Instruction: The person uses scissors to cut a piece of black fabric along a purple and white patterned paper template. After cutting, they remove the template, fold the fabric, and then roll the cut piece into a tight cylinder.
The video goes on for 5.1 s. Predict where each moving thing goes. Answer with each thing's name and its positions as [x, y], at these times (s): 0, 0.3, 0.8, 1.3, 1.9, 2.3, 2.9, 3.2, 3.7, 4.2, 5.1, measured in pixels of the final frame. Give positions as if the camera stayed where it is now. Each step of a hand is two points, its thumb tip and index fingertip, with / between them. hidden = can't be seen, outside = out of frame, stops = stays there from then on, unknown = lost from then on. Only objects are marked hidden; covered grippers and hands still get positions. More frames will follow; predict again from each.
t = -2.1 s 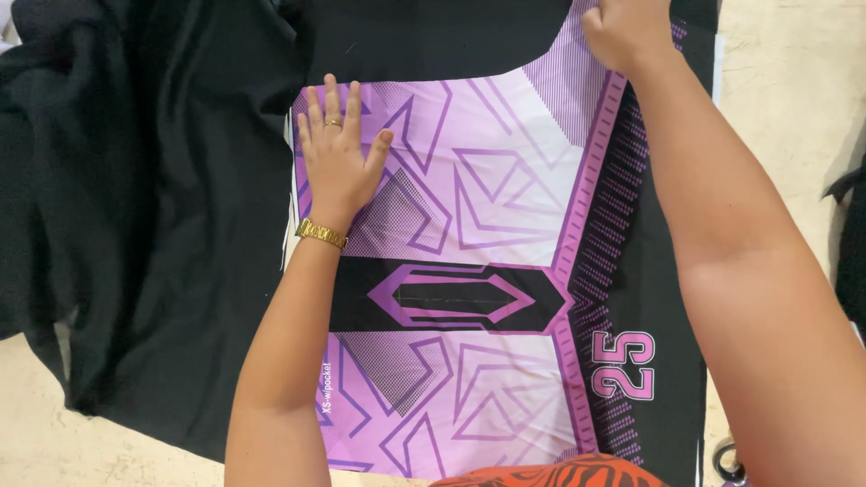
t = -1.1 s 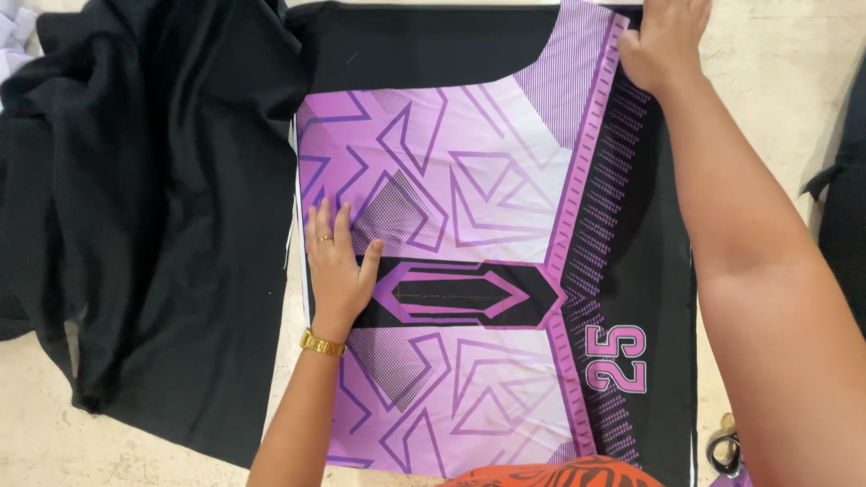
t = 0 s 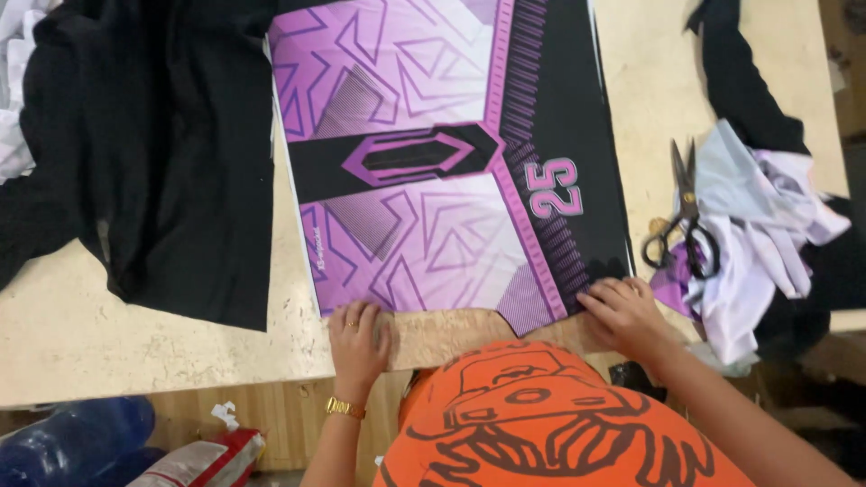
purple and white patterned template: [447, 156] [452, 187] [442, 198] [443, 199] [438, 183] [440, 70] [443, 73] [445, 81] [465, 196] [488, 164] [468, 191]
black fabric panel: hidden hidden hidden [367, 92] [435, 282] [452, 163] [458, 160] [459, 173] [469, 278] [449, 229] [402, 184]
left hand: [386, 327]/[377, 306] [436, 348]/[423, 323] [455, 317]/[458, 298] [316, 343]/[320, 333] [274, 283]/[282, 279] [302, 141]/[295, 118] [334, 256]/[338, 243] [332, 255]/[332, 250] [305, 305]/[304, 302] [409, 263]/[378, 249] [481, 258]/[456, 218]
right hand: [586, 315]/[579, 299] [590, 324]/[586, 315] [604, 305]/[602, 304] [610, 330]/[609, 324] [669, 246]/[661, 242] [580, 69]/[576, 57] [594, 237]/[585, 217] [587, 225]/[589, 217] [608, 249]/[609, 244] [580, 228]/[568, 201] [654, 269]/[678, 256]

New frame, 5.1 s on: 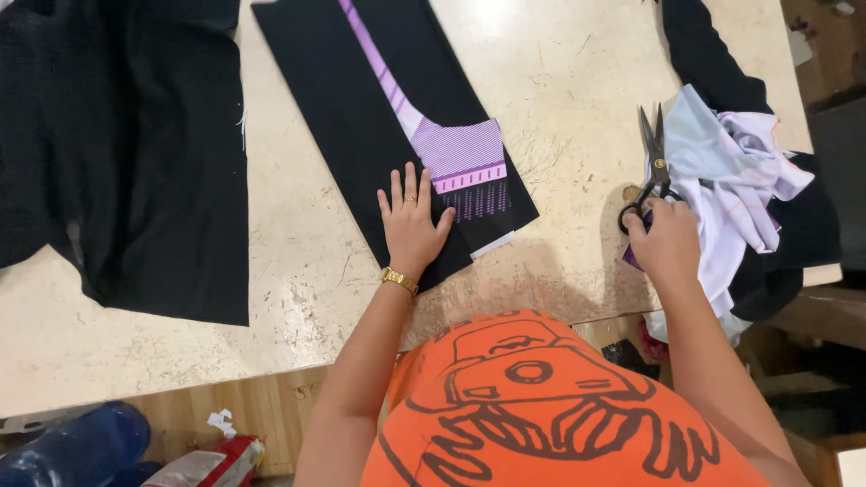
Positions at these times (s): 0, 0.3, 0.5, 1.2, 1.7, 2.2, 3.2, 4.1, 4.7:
purple and white patterned template: [436, 141] [430, 144] [430, 145] [437, 143] [437, 145] [436, 145] [434, 146] [425, 156] [397, 179]
black fabric panel: [365, 129] [360, 138] [362, 139] [369, 139] [373, 143] [372, 143] [368, 141] [356, 147] [334, 164]
black tailor's scissors: [658, 169] [656, 169] [662, 171] [557, 270] [543, 245] [540, 231] [528, 200] [544, 163] [508, 177]
small triangular black fabric scrap: hidden hidden hidden hidden hidden hidden [535, 189] [532, 181] [544, 169]
left hand: [452, 210]/[426, 169] [452, 217]/[423, 178] [443, 224]/[418, 185] [459, 218]/[426, 181] [458, 217]/[426, 179] [458, 218]/[426, 180] [456, 218]/[425, 181] [435, 235]/[410, 191] [379, 233]/[327, 201]
right hand: [627, 217]/[650, 202] [631, 215]/[664, 206] [641, 210]/[659, 223] [564, 309]/[572, 320] [543, 280]/[552, 292] [538, 263]/[549, 281] [519, 230]/[537, 252] [535, 179]/[545, 206] [536, 198]/[563, 191]

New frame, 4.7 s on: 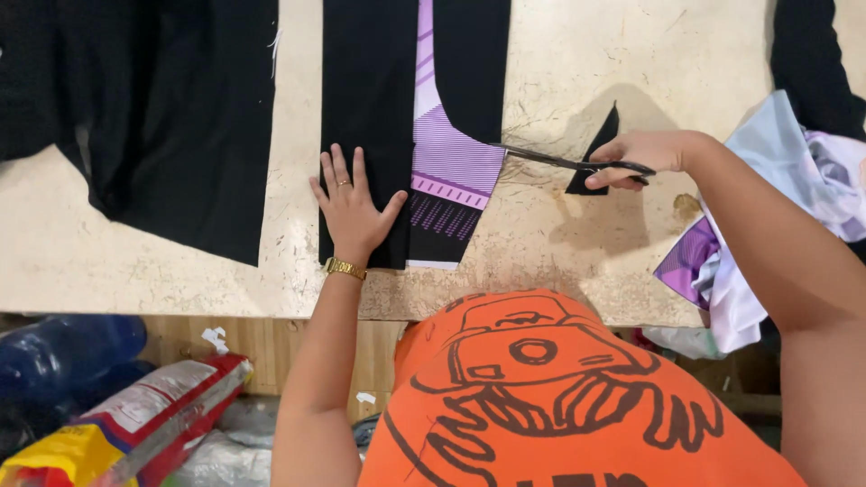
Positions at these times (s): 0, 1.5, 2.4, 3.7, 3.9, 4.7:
black fabric panel: [372, 108] [369, 120] [367, 105] [385, 133] [383, 128] [378, 110]
black tailor's scissors: [566, 162] [526, 166] [488, 164] [470, 161] [466, 153] [452, 119]
left hand: [407, 193]/[358, 148] [407, 193]/[359, 149] [406, 194]/[357, 150] [439, 221]/[382, 186] stops
right hand: [585, 188]/[616, 185] [535, 198]/[571, 197] [489, 193]/[515, 205] [458, 177]/[478, 198] [454, 167]/[474, 194] [433, 132]/[456, 161]

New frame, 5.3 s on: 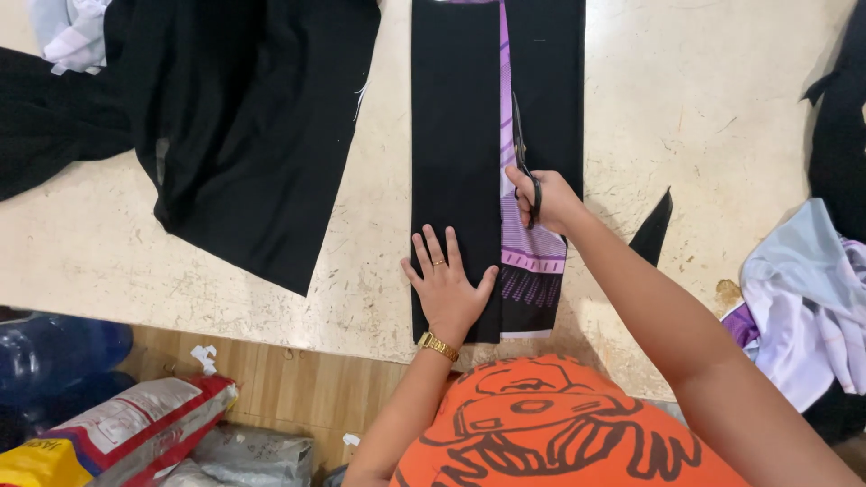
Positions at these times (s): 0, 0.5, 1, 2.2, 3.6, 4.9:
black fabric panel: [456, 162] [457, 161] [457, 159] [458, 160] [466, 189] [468, 180]
black tailor's scissors: [521, 153] [521, 128] [519, 99] [514, 47] [669, 207] [588, 316]
long curved black fabric offcut: [555, 108] [555, 108] [555, 108] [555, 108] [667, 167] [653, 210]
left hand: [497, 269]/[449, 228] [497, 268]/[449, 225] [497, 265]/[449, 224] [497, 268]/[449, 226] [575, 262]/[551, 240] [501, 264]/[496, 241]
right hand: [506, 164]/[517, 193] [506, 134]/[517, 170] [506, 110]/[515, 147] [500, 54]/[510, 92] [649, 255]/[671, 252] [569, 337]/[586, 362]

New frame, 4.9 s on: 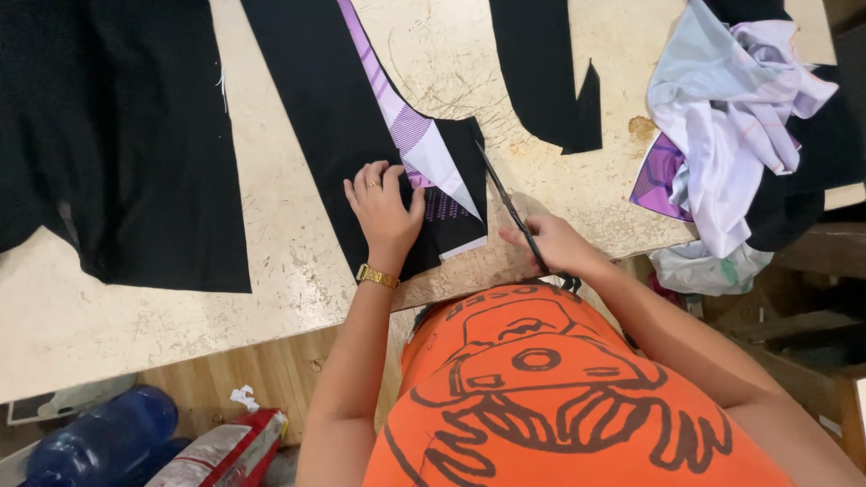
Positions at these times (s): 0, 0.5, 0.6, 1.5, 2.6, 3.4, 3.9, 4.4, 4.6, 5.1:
purple and white patterned template: [411, 133] [418, 135] [415, 133] [412, 135] [396, 152] [396, 141] [395, 133] stops
black tailor's scissors: [509, 206] [538, 222] [545, 222] [536, 277] [483, 298] [488, 272] [474, 248] [468, 228] [464, 223] [453, 205]
left hand: [417, 191]/[400, 171] [454, 202]/[439, 182] [467, 197]/[454, 172] [487, 184]/[476, 178] [424, 223]/[406, 185] [435, 229]/[417, 178] stops
right hand: [497, 232]/[525, 250] [534, 255]/[550, 271] [538, 256]/[554, 272] [544, 316]/[544, 318] [509, 326]/[505, 332] [507, 308]/[503, 307] [495, 280]/[502, 297] [492, 266]/[499, 284] [489, 266]/[498, 283] [484, 250]/[490, 268]

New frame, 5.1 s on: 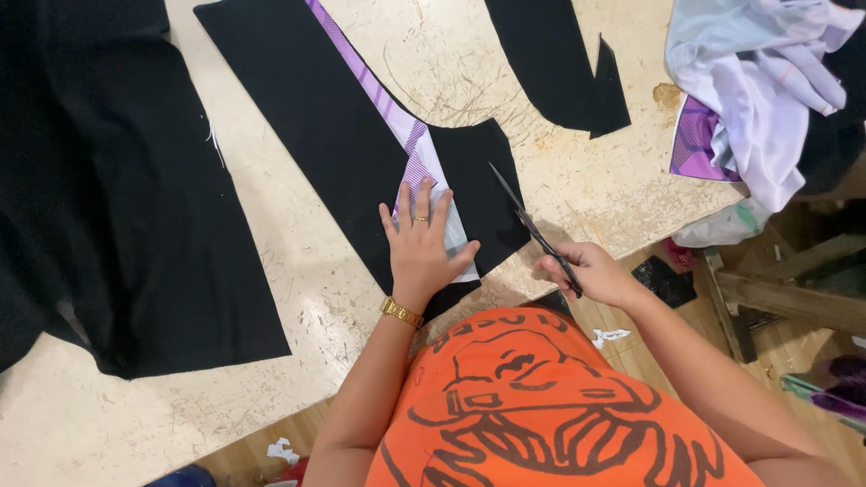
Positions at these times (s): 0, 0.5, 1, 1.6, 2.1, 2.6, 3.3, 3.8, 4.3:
purple and white patterned template: [418, 152] [418, 144] [413, 145] [412, 149] [426, 146] [472, 152] [453, 145] [473, 147] [489, 153]
black fabric panel: [349, 146] [349, 140] [344, 141] [341, 151] [348, 125] [394, 173] [369, 175] [376, 176] [359, 172]
black tailor's scissors: [528, 223] [515, 192] [490, 173] [456, 136] [655, 136] [737, 26] outside stops
long curved black fabric offcut: [544, 51] [544, 51] [544, 51] [544, 51] [544, 51] [544, 51] [544, 51] [530, 5] outside
left hand: [477, 243]/[449, 192] [477, 241]/[449, 191] [474, 246]/[447, 190] [467, 245]/[441, 191] [443, 204]/[416, 145] [504, 189]/[451, 152] [489, 180]/[433, 149] [483, 118]/[433, 86] [561, 31]/outside
right hand: [540, 258]/[549, 275] [528, 240]/[546, 261] [517, 220]/[526, 237] [481, 189]/[507, 175] [626, 199]/[652, 188] [666, 105]/[685, 100] [625, 71]/[628, 40] [568, 29]/[590, 6] outside

